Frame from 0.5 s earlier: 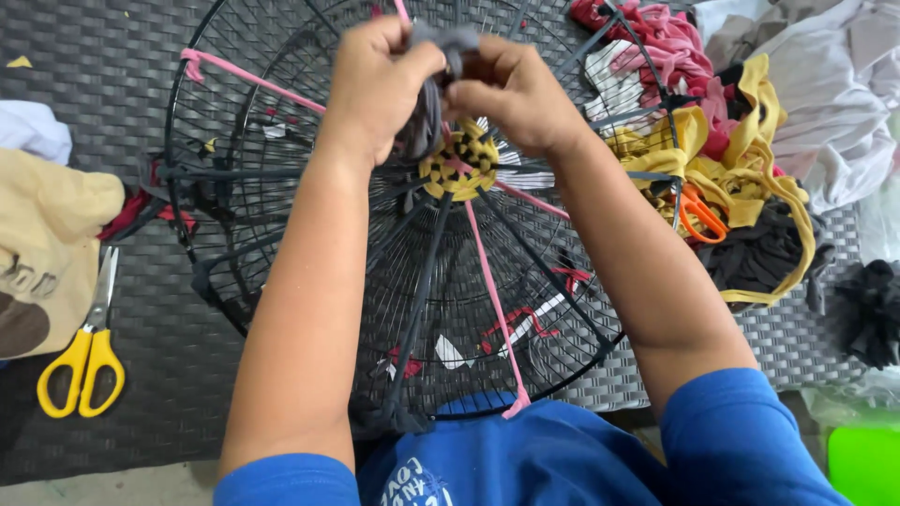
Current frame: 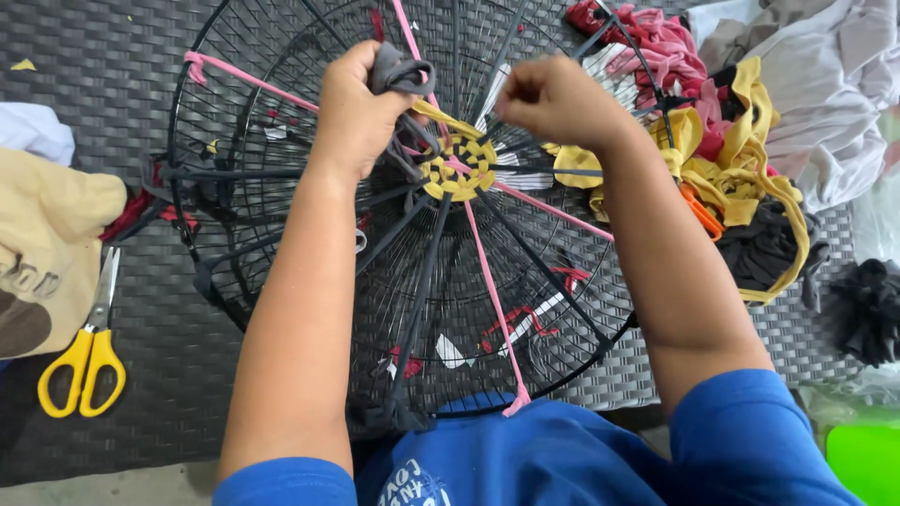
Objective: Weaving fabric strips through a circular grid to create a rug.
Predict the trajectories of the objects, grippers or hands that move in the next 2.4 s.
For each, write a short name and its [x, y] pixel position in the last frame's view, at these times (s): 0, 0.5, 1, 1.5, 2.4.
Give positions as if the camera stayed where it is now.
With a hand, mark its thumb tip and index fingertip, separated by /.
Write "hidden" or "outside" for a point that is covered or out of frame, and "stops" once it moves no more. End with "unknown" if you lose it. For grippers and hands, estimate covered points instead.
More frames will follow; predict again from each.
bundled gray fabric strip with yellow end: [404, 87] [428, 87] [435, 102] [442, 106] [410, 97]
left hand: [419, 90]/[411, 73] [435, 91]/[431, 60] [443, 109]/[442, 80] [450, 111]/[449, 88] [418, 86]/[408, 65]
right hand: [506, 113]/[505, 113] [494, 146]/[485, 144] [493, 163]/[486, 164] stops

